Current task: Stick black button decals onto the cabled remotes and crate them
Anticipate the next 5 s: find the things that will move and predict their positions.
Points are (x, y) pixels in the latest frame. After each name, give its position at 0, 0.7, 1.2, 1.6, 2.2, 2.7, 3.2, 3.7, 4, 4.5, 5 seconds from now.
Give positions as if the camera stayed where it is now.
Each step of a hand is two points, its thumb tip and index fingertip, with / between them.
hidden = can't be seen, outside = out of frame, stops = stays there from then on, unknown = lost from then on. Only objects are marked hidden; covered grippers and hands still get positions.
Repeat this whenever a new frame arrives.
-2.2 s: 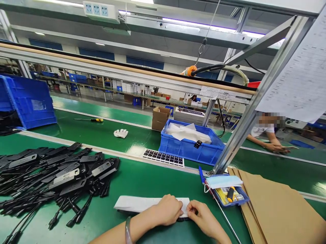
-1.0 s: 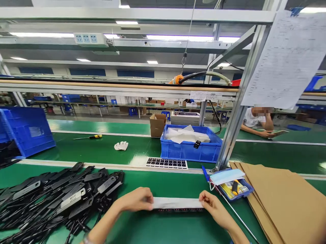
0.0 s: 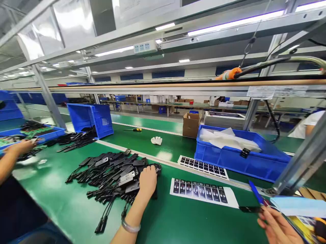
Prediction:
black cabled remote: (154, 169) (205, 214) (213, 223) (213, 224) (213, 226) (208, 221) (207, 218) (230, 213) (274, 226) stops
black button decal: (242, 222) (222, 217) (214, 224) (214, 225) (214, 228) (208, 221) (207, 216) hidden hidden hidden hidden
black button decal: (223, 195) (223, 195) (223, 195) (223, 195) (223, 195) (223, 195) (223, 195) (223, 195) (228, 194) (238, 192) (229, 198)
left hand: (155, 173)/(156, 170) (212, 226)/(209, 218) outside/(215, 224) (220, 240)/(215, 226) (221, 240)/(216, 228) (206, 213)/(210, 220) (210, 217)/(208, 218) (206, 219)/(205, 199) (200, 220)/(201, 202) (195, 213)/(198, 199) (155, 166)/(151, 160)

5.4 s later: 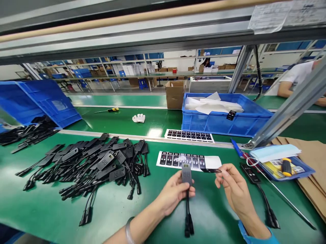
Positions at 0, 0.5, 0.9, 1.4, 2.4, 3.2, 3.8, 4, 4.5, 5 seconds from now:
black cabled remote: (186, 176) (200, 189) (201, 190) (202, 191) (194, 185) (245, 175) stops
black cabled remote: hidden hidden hidden hidden hidden hidden (139, 146) (148, 150) (183, 172) (200, 190)
black button decal: (210, 171) (203, 189) (202, 190) (202, 190) (194, 181) hidden hidden hidden hidden hidden
black button decal: (202, 162) (202, 162) (202, 162) (202, 162) (202, 162) (202, 162) (207, 172) (205, 174) (209, 177) (201, 190)
left hand: (192, 182)/(190, 173) (207, 206)/(202, 184) (207, 206)/(204, 185) (208, 202)/(204, 185) (198, 184)/(196, 180) (189, 187)/(188, 172) (151, 153)/(147, 147) (151, 154)/(150, 150) (187, 174)/(190, 170) (206, 209)/(204, 186)
right hand: (223, 171)/(221, 173) (206, 178)/(209, 182) (204, 180)/(207, 184) (203, 181)/(207, 184) (197, 184)/(191, 170) (208, 162)/(204, 159) (217, 171)/(215, 170) (213, 173)/(212, 172) (217, 173)/(215, 174) (203, 180)/(202, 180)

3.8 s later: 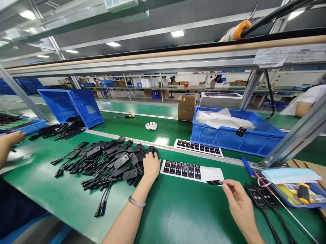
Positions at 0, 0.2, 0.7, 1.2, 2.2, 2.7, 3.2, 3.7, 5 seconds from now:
black cabled remote: (152, 151) (159, 155) (192, 180) (207, 199) (208, 200) (204, 195) (202, 194) (245, 187) (247, 192)
black button decal: (214, 182) (212, 185) (215, 187) (208, 200) (209, 202) (204, 193) (202, 191) hidden hidden
black button decal: (198, 172) (198, 172) (198, 172) (198, 172) (198, 172) (198, 172) (198, 172) (198, 172) (216, 184)
left hand: (161, 159)/(158, 153) (160, 160)/(160, 156) (194, 183)/(197, 180) (212, 221)/(211, 198) (214, 214)/(213, 196) (202, 190)/(209, 195) (205, 193)/(205, 189) (190, 190)/(192, 178) (176, 162)/(173, 153)
right hand: (225, 185)/(223, 183) (221, 186)/(220, 186) (224, 186)/(223, 187) (210, 192)/(209, 192) (209, 192)/(209, 192) (201, 200)/(202, 186) (204, 196)/(200, 181) (235, 190)/(232, 180) (224, 183)/(223, 185)

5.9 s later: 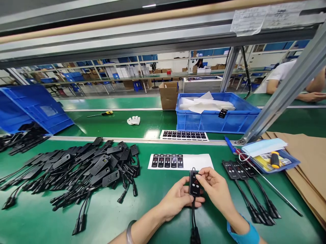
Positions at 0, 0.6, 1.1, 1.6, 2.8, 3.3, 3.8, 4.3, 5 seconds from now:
black cabled remote: (195, 184) (196, 185) (195, 185) (188, 180) (223, 170) stops
black cabled remote: hidden hidden hidden hidden hidden (133, 151) (164, 160) (190, 183) (193, 186)
black button decal: (196, 184) (196, 185) (196, 185) (188, 176) hidden hidden hidden hidden hidden
black button decal: (180, 161) (180, 161) (180, 161) (180, 161) (180, 164) (192, 171) (197, 172) (196, 184) (194, 186)
left hand: (200, 198)/(197, 181) (201, 195)/(198, 184) (200, 196)/(198, 185) (190, 178)/(192, 175) (168, 178)/(172, 165) (144, 155)/(142, 153) (170, 165)/(168, 156) (197, 198)/(195, 179) (199, 196)/(198, 182)
right hand: (197, 175)/(199, 176) (196, 175)/(199, 177) (196, 175)/(199, 167) (191, 182)/(187, 168) (183, 158)/(182, 159) (201, 172)/(200, 171) (207, 170)/(205, 171) (199, 172)/(201, 175) (196, 176)/(197, 179)

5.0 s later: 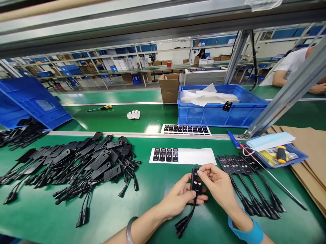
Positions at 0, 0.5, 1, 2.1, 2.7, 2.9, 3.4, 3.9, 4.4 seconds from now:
black cabled remote: (197, 182) (197, 182) (190, 176) (215, 166) stops
black cabled remote: hidden hidden hidden hidden (122, 150) (136, 144) (186, 170) (196, 181) (197, 182)
black button decal: (197, 182) (197, 181) (190, 174) hidden hidden hidden hidden hidden hidden
black button decal: (175, 155) (175, 155) (175, 155) (176, 156) (193, 171) (195, 172) (201, 173) (197, 181) (198, 182)
left hand: (202, 192)/(200, 177) (202, 192)/(200, 180) (190, 173)/(194, 171) (161, 167)/(163, 158) (128, 152)/(123, 152) (137, 149)/(133, 145) (189, 176)/(188, 170) (203, 197)/(198, 178) (202, 193)/(200, 179)
right hand: (199, 171)/(200, 174) (198, 170)/(201, 167) (189, 182)/(188, 163) (180, 153)/(179, 150) (203, 171)/(203, 172) (203, 169)/(203, 169) (210, 166)/(208, 166) (199, 171)/(201, 172) (198, 172)/(200, 173)

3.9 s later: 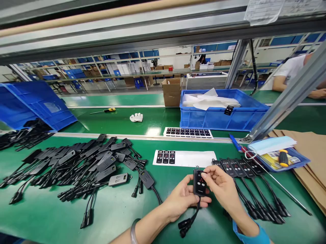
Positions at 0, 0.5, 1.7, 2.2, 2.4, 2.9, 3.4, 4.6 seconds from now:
black cabled remote: (199, 183) (200, 184) (194, 180) (193, 177) (199, 174) (209, 164) stops
black cabled remote: (146, 179) (146, 179) (146, 179) (146, 179) (146, 179) (146, 179) (145, 171) (192, 180)
black button decal: (201, 183) (201, 184) (194, 176) (193, 176) (199, 173) hidden hidden hidden
black button decal: (172, 157) (172, 157) (172, 157) (172, 157) (172, 157) (172, 157) (193, 164) (199, 180)
left hand: (207, 199)/(201, 181) (206, 195)/(203, 181) (197, 179)/(196, 176) (192, 174)/(196, 171) (190, 179)/(190, 166) (161, 169)/(161, 161) (152, 172)/(146, 162) (203, 195)/(195, 179)
right hand: (203, 173)/(204, 174) (202, 174)/(203, 176) (197, 179)/(193, 164) (192, 186)/(192, 163) (200, 181)/(196, 163) (176, 157)/(174, 152) (201, 163)/(199, 163) (204, 172)/(204, 174)

